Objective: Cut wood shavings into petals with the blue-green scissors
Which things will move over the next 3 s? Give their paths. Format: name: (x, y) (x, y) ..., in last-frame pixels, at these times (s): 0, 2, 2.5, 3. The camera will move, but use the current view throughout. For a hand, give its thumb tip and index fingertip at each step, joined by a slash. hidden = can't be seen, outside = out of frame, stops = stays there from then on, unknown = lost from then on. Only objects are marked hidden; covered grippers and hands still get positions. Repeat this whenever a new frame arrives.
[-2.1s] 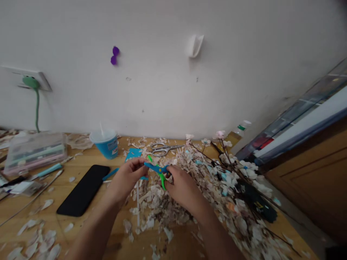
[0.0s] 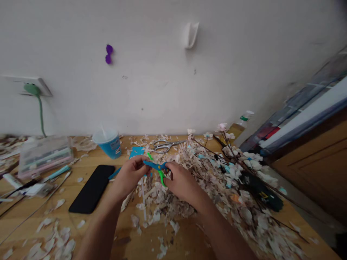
blue-green scissors: (159, 168) hidden outside outside
left hand: (154, 165)/(152, 165) (172, 225)/(169, 227) unknown

